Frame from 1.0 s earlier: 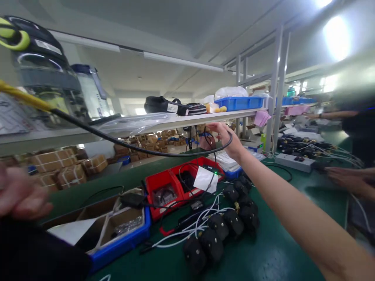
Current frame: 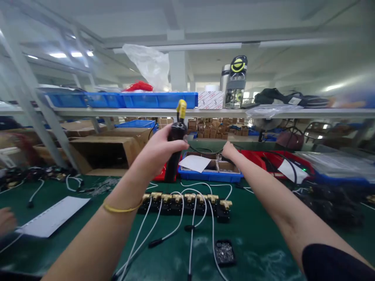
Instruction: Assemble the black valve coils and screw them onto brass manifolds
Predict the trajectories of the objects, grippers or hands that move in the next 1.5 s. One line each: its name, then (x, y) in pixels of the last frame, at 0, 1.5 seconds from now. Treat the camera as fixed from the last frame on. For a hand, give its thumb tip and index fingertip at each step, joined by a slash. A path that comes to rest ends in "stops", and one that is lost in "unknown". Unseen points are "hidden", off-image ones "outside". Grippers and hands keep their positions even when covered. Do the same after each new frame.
black electric screwdriver with yellow cord sleeve: (175, 151) (244, 153)
left hand: (189, 146)/(186, 137) (255, 142)/(250, 133)
right hand: (215, 151)/(219, 147) (243, 163)/(239, 158)

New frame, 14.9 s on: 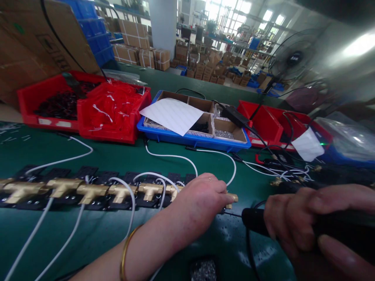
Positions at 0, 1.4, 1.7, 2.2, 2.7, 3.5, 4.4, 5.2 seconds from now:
black electric screwdriver with yellow cord sleeve: (319, 228) hidden hidden (301, 254) (280, 248) hidden (284, 250) (243, 239)
black valve assembly with brass manifold and white lead: (224, 203) (224, 204) (224, 207) (224, 207) (224, 206) (214, 214) (201, 203) (201, 203)
left hand: (227, 204)/(233, 204) (227, 204)/(234, 208) (230, 208)/(231, 213) (227, 207)/(230, 210) (224, 206)/(228, 211) (218, 202)/(223, 208) (201, 201)/(208, 203) (196, 199)/(208, 206)

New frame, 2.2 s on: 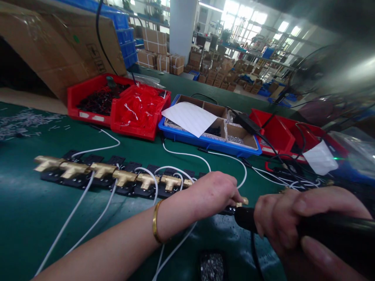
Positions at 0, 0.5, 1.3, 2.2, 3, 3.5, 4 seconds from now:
black electric screwdriver with yellow cord sleeve: (311, 230) (295, 221) (338, 242) (298, 221) (268, 210) (283, 225) (267, 236)
black valve assembly with brass manifold and white lead: (234, 205) (234, 205) (225, 211) (214, 199) (214, 199) (214, 199) (215, 202)
left hand: (238, 206)/(240, 209) (235, 205)/(238, 210) (230, 200)/(234, 206) (214, 197)/(220, 199) (210, 195)/(221, 202) (214, 195)/(217, 199) (215, 198)/(219, 197)
right hand: (310, 237)/(309, 214) (286, 226)/(285, 212) (284, 236)/(286, 217) (286, 222)/(287, 201) (248, 217)/(251, 205) (251, 230)/(256, 215) (278, 251)/(274, 218)

